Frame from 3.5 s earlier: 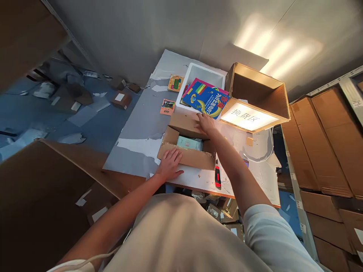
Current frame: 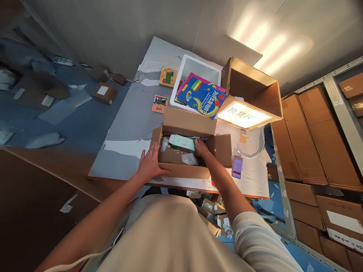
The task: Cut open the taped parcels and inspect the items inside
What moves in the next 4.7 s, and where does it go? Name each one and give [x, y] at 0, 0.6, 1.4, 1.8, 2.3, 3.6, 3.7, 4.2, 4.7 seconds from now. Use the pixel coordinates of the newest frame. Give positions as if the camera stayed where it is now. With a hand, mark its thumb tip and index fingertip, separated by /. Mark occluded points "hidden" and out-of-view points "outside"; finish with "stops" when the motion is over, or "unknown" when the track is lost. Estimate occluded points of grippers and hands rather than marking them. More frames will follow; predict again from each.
long cardboard shipping box: [187, 149] [187, 149] [187, 150] [186, 147] [161, 136] [153, 143] stops
mint green product box: [185, 143] [188, 146] [178, 147] [180, 144] [233, 154] [201, 166] [203, 167] [204, 168] [198, 170]
right hand: [198, 152]/[195, 144] [195, 156]/[192, 145] [175, 157]/[172, 145] [176, 151]/[173, 142] [242, 173]/[254, 151] [213, 175]/[216, 164] [210, 174]/[212, 164] [213, 172]/[206, 169] [201, 174]/[202, 165]

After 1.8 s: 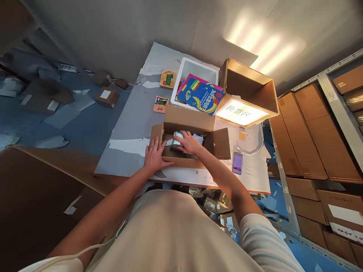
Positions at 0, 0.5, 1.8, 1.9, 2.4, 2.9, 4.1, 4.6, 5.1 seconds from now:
long cardboard shipping box: [186, 144] [163, 135] [154, 138] stops
mint green product box: [180, 140] [229, 142] [201, 161] [203, 162] [204, 162] [198, 165] [203, 146] stops
white bottle with silver lid: hidden hidden hidden hidden [203, 166] [199, 165] [232, 146] [236, 149] [238, 150]
left hand: [172, 162]/[165, 141] [145, 154]/[133, 148] [203, 171]/[199, 161] [204, 173]/[200, 160] [199, 164]/[199, 151] [201, 174]/[199, 156] [221, 162]/[211, 144] [220, 160]/[218, 150] [220, 164]/[219, 157]
right hand: [177, 147]/[173, 138] [237, 158]/[246, 138] [212, 168]/[215, 158] [209, 168]/[211, 158] [213, 166]/[206, 164] [201, 168]/[202, 160] [267, 142]/[254, 133] [264, 134]/[255, 131] [267, 139]/[254, 131]

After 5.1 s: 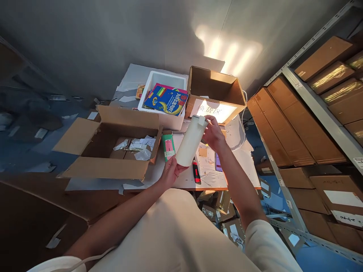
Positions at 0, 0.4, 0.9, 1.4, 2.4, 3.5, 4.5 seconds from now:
mint green product box: [168, 147] [168, 147] [168, 147] [168, 147] [176, 161] [169, 165] [168, 164]
white bottle with silver lid: [191, 141] [190, 142] [183, 144] [180, 150] [194, 141] [169, 166] hidden
left hand: [175, 158]/[182, 153] [181, 163]/[178, 152] [169, 161]/[175, 157] [161, 164]/[173, 163] [173, 169]/[166, 159] [172, 171]/[166, 160] [175, 171]/[166, 155]
right hand: [207, 124]/[203, 120] [203, 129]/[202, 122] [194, 130]/[196, 124] [193, 137]/[194, 130] [207, 145]/[216, 135] [169, 171]/[169, 161] [170, 169]/[165, 159]

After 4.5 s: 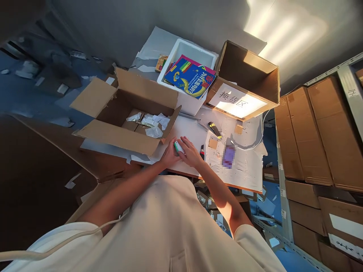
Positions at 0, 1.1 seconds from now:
left hand: [183, 156]/[177, 138] [149, 137]/[147, 130]
right hand: [179, 153]/[176, 142] [186, 153]/[186, 147]

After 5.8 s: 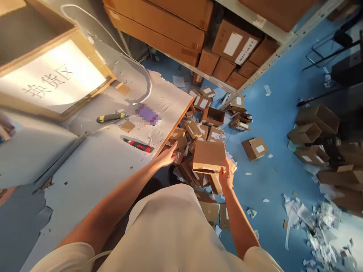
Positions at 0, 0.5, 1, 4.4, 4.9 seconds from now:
left hand: [176, 156]/[177, 142] [114, 190]/[113, 189] [103, 216]/[103, 216] [166, 247]/[165, 247] [171, 257]/[171, 264]
right hand: [223, 167]/[225, 158] [151, 127]/[150, 120] [144, 125]/[143, 116] [165, 249]/[163, 250] unknown

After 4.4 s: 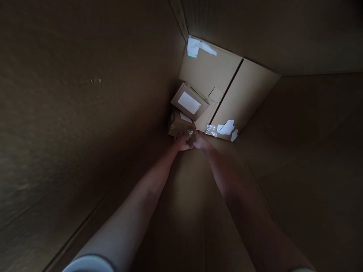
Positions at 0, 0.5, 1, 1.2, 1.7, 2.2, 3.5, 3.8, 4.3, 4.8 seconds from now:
small yellow-taped cardboard parcel: [181, 125] [181, 126] [186, 129] [193, 133] [196, 136] [250, 194] hidden hidden hidden hidden
left hand: [193, 148]/[191, 134] [177, 135]/[170, 120] [188, 145]/[187, 132] [187, 139]/[182, 128] [182, 132]/[181, 129] [205, 210]/[195, 174] outside outside [195, 153]/[187, 133] [182, 112]/[177, 102]

